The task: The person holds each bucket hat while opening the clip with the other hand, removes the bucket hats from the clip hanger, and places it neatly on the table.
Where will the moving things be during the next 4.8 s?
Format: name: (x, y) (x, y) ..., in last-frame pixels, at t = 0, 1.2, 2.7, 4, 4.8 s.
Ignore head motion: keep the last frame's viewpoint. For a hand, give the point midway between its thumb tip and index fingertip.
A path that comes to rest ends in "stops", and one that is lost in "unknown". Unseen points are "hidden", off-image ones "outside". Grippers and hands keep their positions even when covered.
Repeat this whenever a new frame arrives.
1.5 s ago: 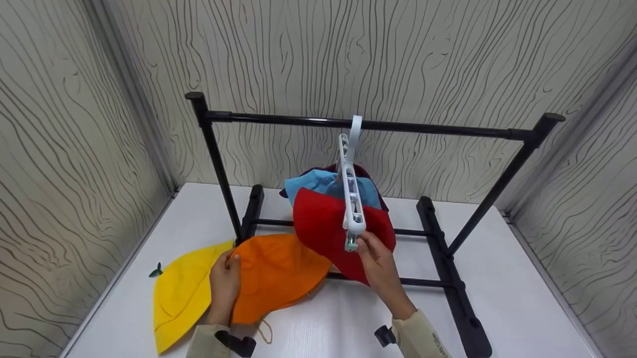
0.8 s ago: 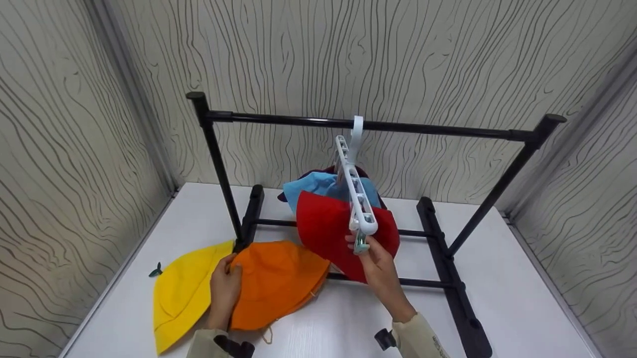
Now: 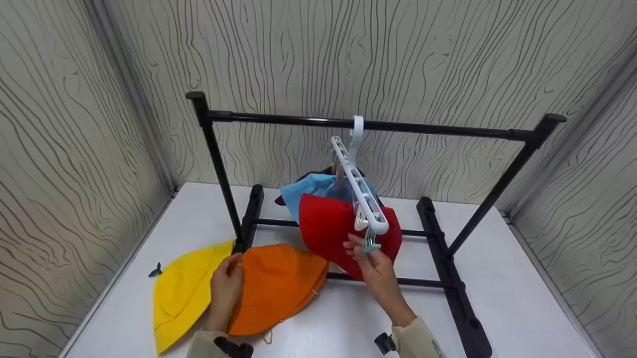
orange bucket hat: (275, 285) (254, 273) stops
left hand: (248, 267) (267, 252) (311, 215) (349, 207) (360, 206)
right hand: (358, 251) (367, 257) (407, 230) (401, 219) (393, 221)

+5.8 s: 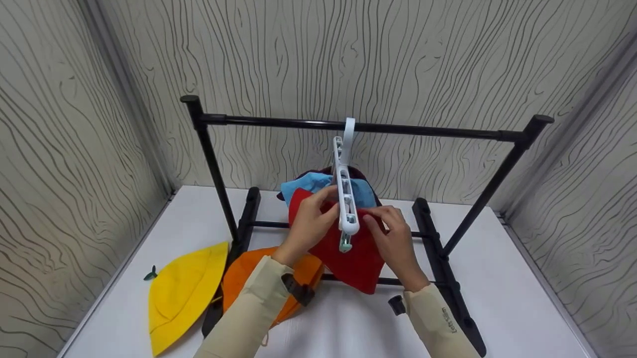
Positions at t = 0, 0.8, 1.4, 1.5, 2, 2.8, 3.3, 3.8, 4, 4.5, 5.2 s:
red bucket hat: (346, 249) (348, 255) (351, 259) (350, 259) (350, 262) (350, 268) stops
white clip hanger: (344, 185) (343, 185) (342, 185) (342, 185) (340, 185) (336, 183) (337, 183) (339, 182) (340, 180) (338, 180) (325, 172)
left hand: (352, 204) (350, 200) (349, 199) (349, 199) (347, 200) (345, 204) (345, 205) (345, 208) (345, 211) (337, 217) (325, 224)
right hand: (370, 223) (368, 224) (369, 224) (369, 225) (368, 230) (365, 238) (365, 241) (365, 245) (365, 246) (372, 248) (377, 250)

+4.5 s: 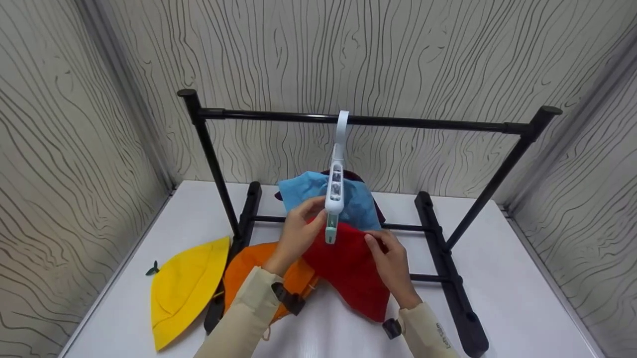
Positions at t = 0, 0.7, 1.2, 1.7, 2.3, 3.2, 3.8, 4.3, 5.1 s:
red bucket hat: (350, 270) (350, 267) (353, 270) (355, 276) (356, 284) (359, 291) stops
white clip hanger: (336, 176) (321, 169) (329, 170) stops
left hand: (337, 212) (325, 219) (322, 225) (319, 230) (316, 234) (315, 239) (313, 246) (314, 243) (316, 226)
right hand: (373, 243) (379, 245) (387, 247) (391, 253) (389, 259) (392, 263) (394, 267) (392, 268) (387, 255)

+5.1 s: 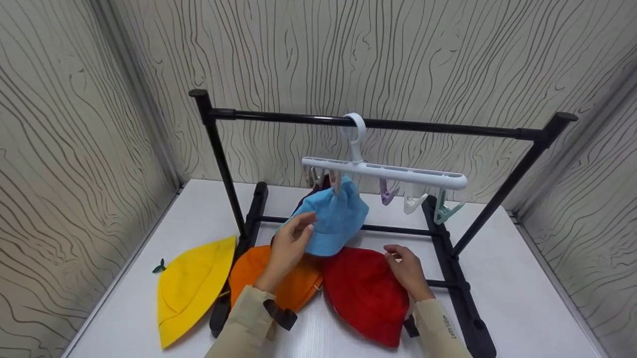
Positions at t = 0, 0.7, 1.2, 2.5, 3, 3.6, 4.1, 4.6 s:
white clip hanger: (371, 171) (371, 171) (371, 171) (360, 176) (351, 175) stops
left hand: (323, 228) (325, 206) (331, 193) (351, 181) stops
right hand: (393, 259) (386, 225) (384, 206) (378, 203) (363, 199) stops

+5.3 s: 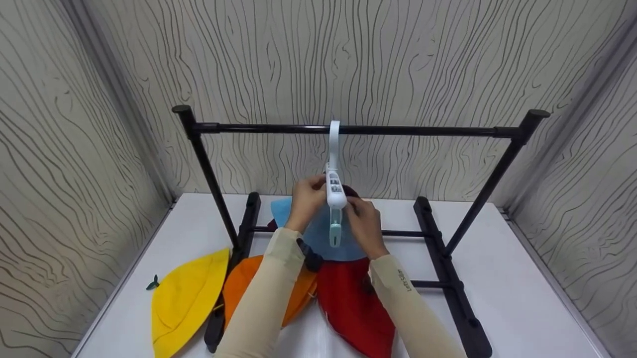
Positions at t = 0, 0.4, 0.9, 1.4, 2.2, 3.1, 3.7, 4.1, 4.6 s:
light blue bucket hat: (323, 232) (323, 232) (323, 233) (323, 234) (324, 235) (329, 235) (334, 234) (341, 231) (351, 233)
white clip hanger: (333, 182) (335, 182) (335, 182) (336, 182) (338, 183) (343, 180) (347, 179) stops
left hand: (337, 190) (335, 190) (335, 190) (335, 190) (336, 188) (337, 186) (336, 193) (332, 197) (331, 202)
right hand: (351, 208) (352, 210) (352, 213) (352, 216) (350, 221) (365, 229) (371, 220) (375, 216) (388, 216)

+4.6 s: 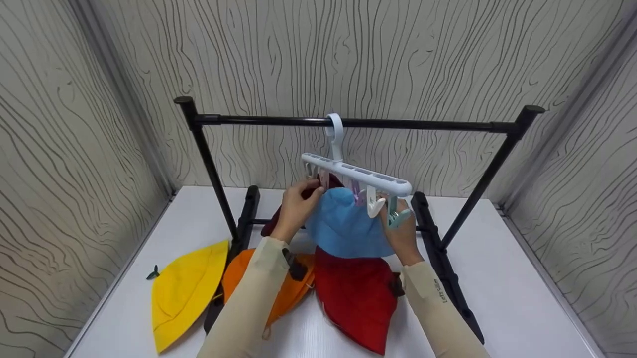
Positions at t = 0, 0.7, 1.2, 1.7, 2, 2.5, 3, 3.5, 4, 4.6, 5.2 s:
light blue bucket hat: (349, 225) (370, 230) (389, 239) (407, 250) (415, 256) (426, 268) (432, 279) (433, 289) (433, 293) stops
left hand: (329, 194) (333, 205) (334, 214) (336, 227) (338, 233) (342, 240) (342, 247) (343, 254) (341, 258) (338, 261) (335, 263)
right hand: (385, 209) (410, 211) (425, 216) (443, 226) (451, 233) (457, 244) (464, 254) (470, 266) (469, 272) (468, 278) (470, 280)

